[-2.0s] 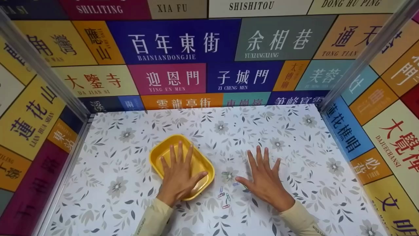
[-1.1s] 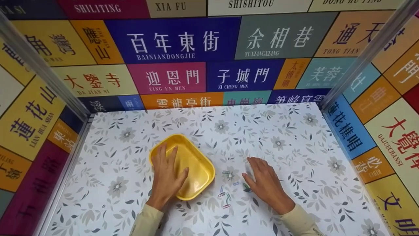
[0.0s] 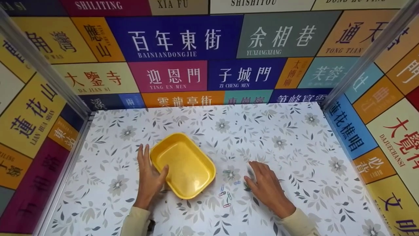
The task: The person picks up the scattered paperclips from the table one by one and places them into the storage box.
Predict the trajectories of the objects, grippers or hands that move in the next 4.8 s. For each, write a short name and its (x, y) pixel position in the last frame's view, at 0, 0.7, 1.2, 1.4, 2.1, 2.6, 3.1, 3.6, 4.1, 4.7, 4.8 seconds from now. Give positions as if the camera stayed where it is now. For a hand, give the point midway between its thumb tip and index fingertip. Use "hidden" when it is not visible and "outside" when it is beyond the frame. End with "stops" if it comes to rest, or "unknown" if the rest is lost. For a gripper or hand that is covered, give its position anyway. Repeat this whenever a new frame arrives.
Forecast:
left hand: (162, 152) (164, 157) (164, 159) stops
right hand: (251, 166) (252, 170) (252, 172) (251, 173) (251, 183) (252, 185) (255, 187) (256, 186) (258, 185) (255, 180) (254, 180)

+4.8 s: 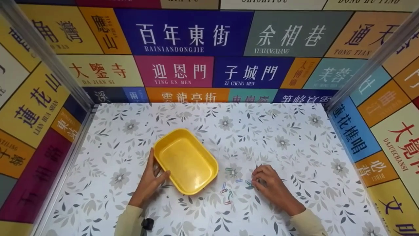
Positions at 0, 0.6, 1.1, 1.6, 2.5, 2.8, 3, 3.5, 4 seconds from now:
blue-green paperclip: (249, 182) (245, 180) (241, 177) (236, 175) (229, 173) (226, 173) (224, 173) (220, 175) (215, 175)
right hand: (256, 178) (251, 176) (248, 174) (243, 173) (235, 171) (232, 171) (231, 171) (227, 172) (221, 171)

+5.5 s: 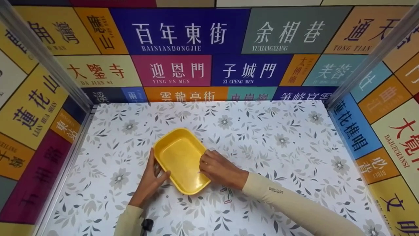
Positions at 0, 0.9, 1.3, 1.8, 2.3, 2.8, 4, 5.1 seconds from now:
blue-green paperclip: (198, 172) (188, 176) stops
right hand: (204, 167) (194, 170) (191, 171) (189, 172) (195, 166) (204, 165) (220, 171) (239, 169)

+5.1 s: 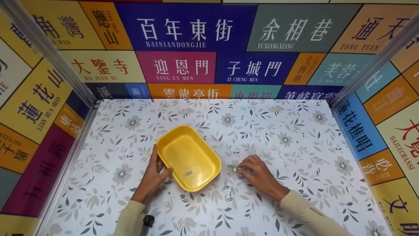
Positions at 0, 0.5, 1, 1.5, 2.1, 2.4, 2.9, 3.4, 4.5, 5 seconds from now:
light blue paperclip: (241, 177) (241, 177) (241, 177) (241, 177) (240, 177) (240, 178) (240, 177) (241, 175) (233, 170) (231, 167)
right hand: (242, 167) (246, 166) (247, 170) (246, 174) (247, 176) (247, 175) (248, 176) (249, 173) (241, 167) (239, 166)

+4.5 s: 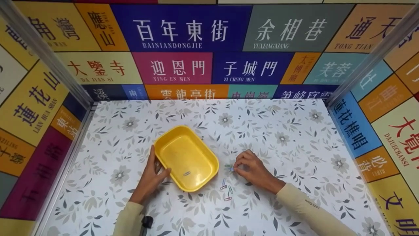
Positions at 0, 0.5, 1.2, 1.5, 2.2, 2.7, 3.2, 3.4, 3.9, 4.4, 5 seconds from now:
light blue paperclip: (231, 169) (229, 167) (225, 166) (222, 166) (216, 164) (210, 163) (206, 163) (204, 163) (200, 164) (196, 165) (191, 168)
right hand: (238, 167) (236, 165) (232, 164) (229, 163) (222, 162) (217, 161) (214, 160) (212, 160) (208, 161) (203, 161) (199, 163)

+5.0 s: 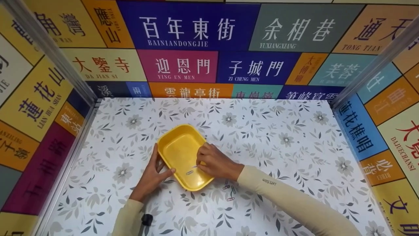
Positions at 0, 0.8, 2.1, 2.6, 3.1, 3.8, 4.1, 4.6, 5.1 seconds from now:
right hand: (202, 163) (195, 165) (208, 159) (223, 157) (231, 158) (243, 160) (246, 162) (245, 163) (240, 165)

